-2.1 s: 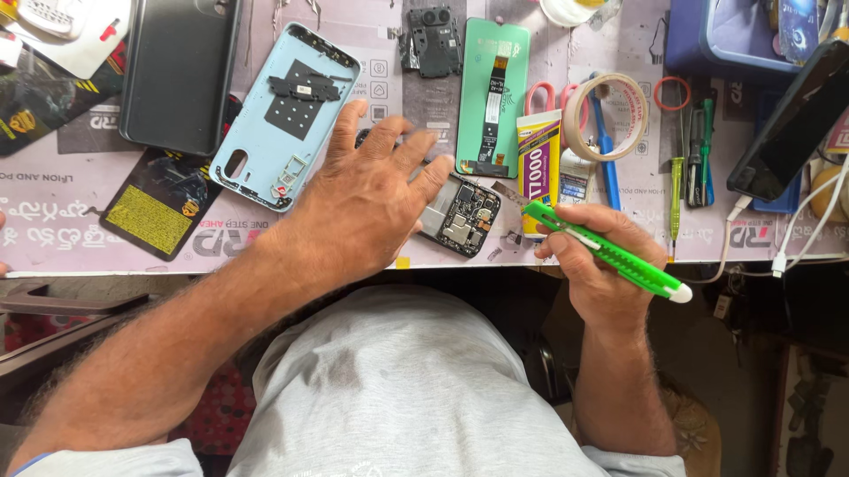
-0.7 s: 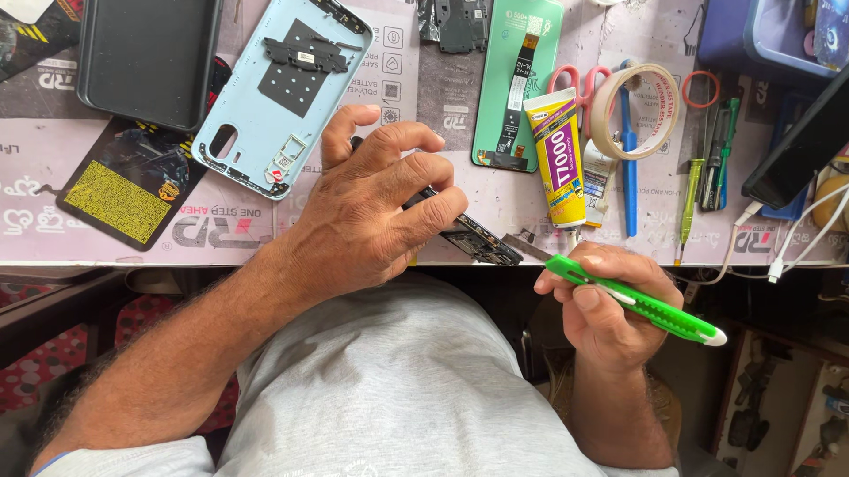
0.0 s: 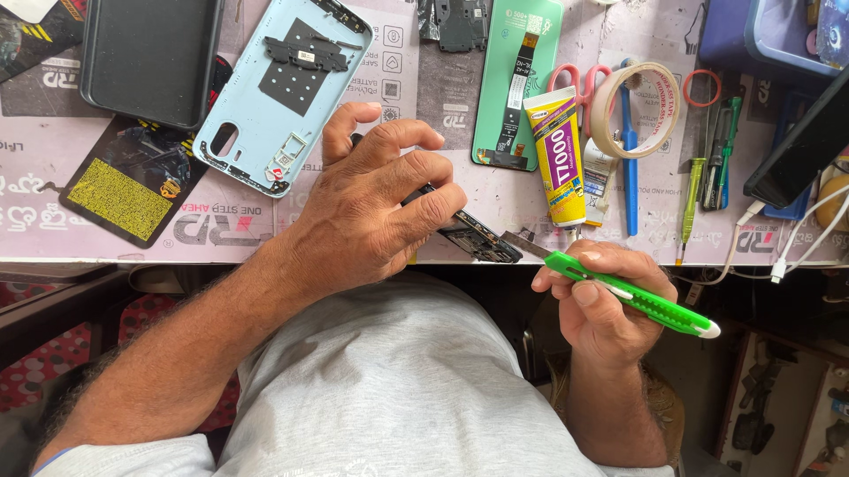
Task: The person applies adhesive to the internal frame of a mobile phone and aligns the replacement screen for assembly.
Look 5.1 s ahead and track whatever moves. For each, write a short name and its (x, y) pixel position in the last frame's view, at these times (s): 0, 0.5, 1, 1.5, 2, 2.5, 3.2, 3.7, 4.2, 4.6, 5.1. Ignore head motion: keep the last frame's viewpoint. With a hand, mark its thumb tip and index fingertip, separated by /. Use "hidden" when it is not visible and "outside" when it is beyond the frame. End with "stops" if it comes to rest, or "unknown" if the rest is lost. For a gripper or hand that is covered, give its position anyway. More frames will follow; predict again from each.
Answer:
black phone frame with circuit board: (443, 207) (448, 210) (449, 214) (451, 219) stops
green utility knife: (618, 290) (607, 280) (590, 275) (586, 275) (583, 271) (580, 275) (581, 277) (582, 278) (583, 274) (583, 278) (593, 279)
left hand: (443, 212)/(464, 204) (463, 227)/(463, 206) (459, 232)/(461, 207) stops
right hand: (584, 287)/(589, 256) (577, 279)/(579, 253) (568, 276)/(564, 246) (564, 277)/(564, 247) (563, 276)/(561, 248) (560, 282)/(562, 252) (560, 287)/(563, 255) (560, 285)/(560, 256) (562, 280)/(562, 249) (556, 286)/(560, 257) (553, 280)/(569, 250)

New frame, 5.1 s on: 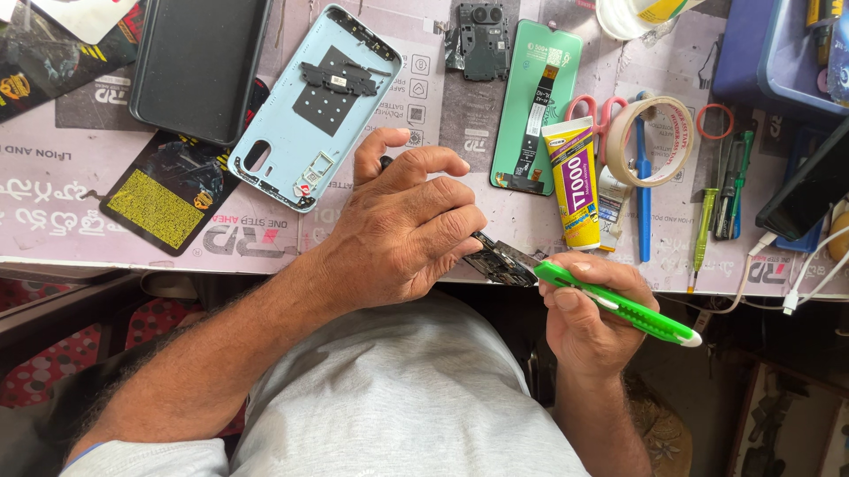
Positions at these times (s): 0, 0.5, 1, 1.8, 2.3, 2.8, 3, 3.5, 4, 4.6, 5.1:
green utility knife: (605, 298) (601, 298) (601, 303) (609, 318) (612, 318) (610, 327) (602, 346) (611, 312) (607, 293) (604, 284) (600, 281)
right hand: (565, 297)/(582, 269) (563, 301)/(579, 274) (567, 305)/(581, 279) (564, 304)/(579, 273) (563, 300)/(570, 277) (556, 297)/(567, 280) (545, 303)/(557, 289) (564, 295)/(570, 278) (568, 286)/(567, 273) (569, 280)/(572, 261) (566, 278)/(569, 257)

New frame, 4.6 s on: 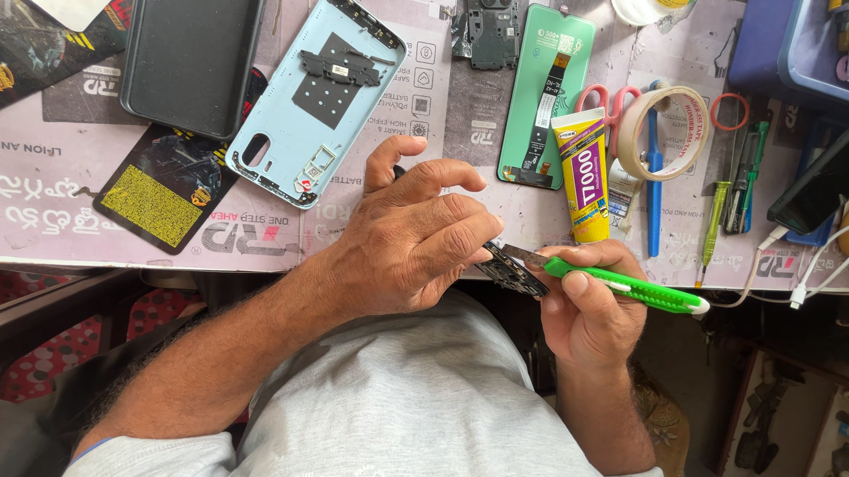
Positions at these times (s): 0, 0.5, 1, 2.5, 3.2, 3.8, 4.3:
black phone frame with circuit board: (483, 246) (482, 249) (481, 251) (471, 239) stops
green utility knife: (612, 281) (608, 278) (604, 275) (619, 325) (614, 339) (545, 316) (546, 330)
left hand: (490, 255)/(496, 233) (489, 254)/(497, 237) (490, 253)/(493, 244) (482, 248)/(493, 258) stops
right hand: (576, 277)/(579, 257) (573, 275)/(576, 253) (572, 273)/(571, 259) (573, 302)/(587, 285) (568, 317)/(585, 293) (494, 292)/(539, 285) (488, 284)/(535, 291)

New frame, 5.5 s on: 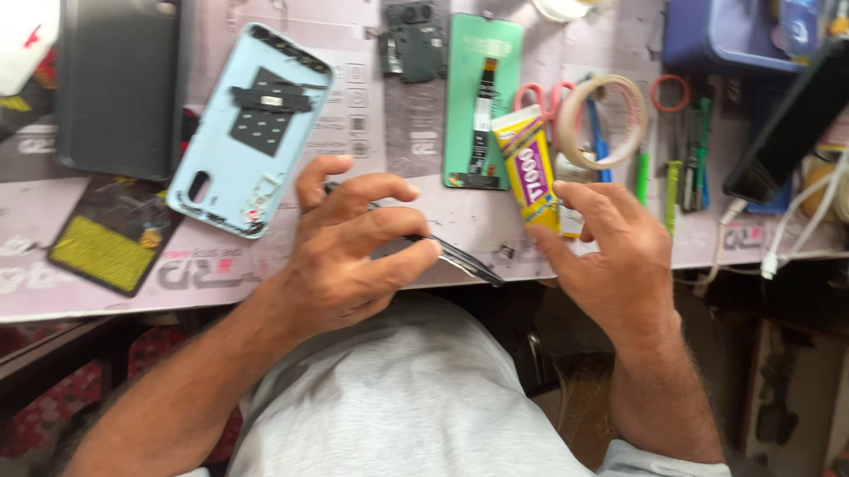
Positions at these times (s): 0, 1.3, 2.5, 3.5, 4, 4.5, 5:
black phone frame with circuit board: (418, 238) (439, 211) (508, 286) (508, 286) (470, 240) (467, 288) (461, 356)
yellow T7000 glue tube: (529, 172) (663, 227) (662, 257) (756, 255) (683, 263) (645, 310) (644, 316)
small white glue cap: hidden (520, 224) hidden hidden (531, 245) stops
left hand: (417, 248)/(434, 257) (456, 170)/(456, 167) (617, 215)/(533, 206) (538, 259)/(545, 244) (442, 174)/(456, 168) (426, 188)/(459, 183) (421, 274)/(455, 268)
right hand: (530, 230)/(562, 185) (642, 219)/(629, 187) (632, 233)/(634, 190) (738, 237)/(736, 204) (662, 246)/(662, 210) (631, 290)/(619, 252) (631, 305)/(632, 262)

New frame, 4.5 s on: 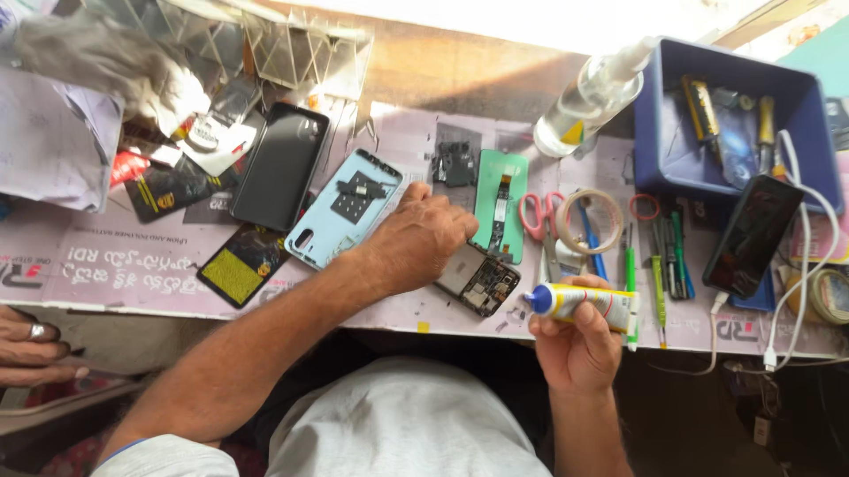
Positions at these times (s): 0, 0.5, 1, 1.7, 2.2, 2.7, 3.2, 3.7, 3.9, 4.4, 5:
black phone frame with circuit board: (454, 268) (438, 270) (428, 236) (423, 218) (426, 212) (419, 218) (421, 220) (423, 217) stops
yellow T7000 glue tube: (584, 306) (582, 300) (572, 277) (561, 256) (562, 245) (564, 266) (564, 266) (565, 264) (564, 268) (558, 271) (550, 273)
left hand: (441, 235)/(463, 235) (431, 280)/(452, 271) (441, 267)/(454, 268) (449, 265)/(447, 263) (449, 266)/(446, 261) (448, 265)/(446, 265) (447, 262)/(449, 267) (447, 262)/(450, 262) stops
right hand: (586, 309)/(576, 282) (581, 311)/(578, 281) (571, 290)/(567, 264) (542, 264)/(555, 245) (535, 254)/(562, 229) (531, 265)/(562, 247) (536, 269)/(563, 248) (538, 269)/(562, 253) (536, 270)/(561, 254) (530, 270)/(554, 250) (523, 275)/(547, 250)

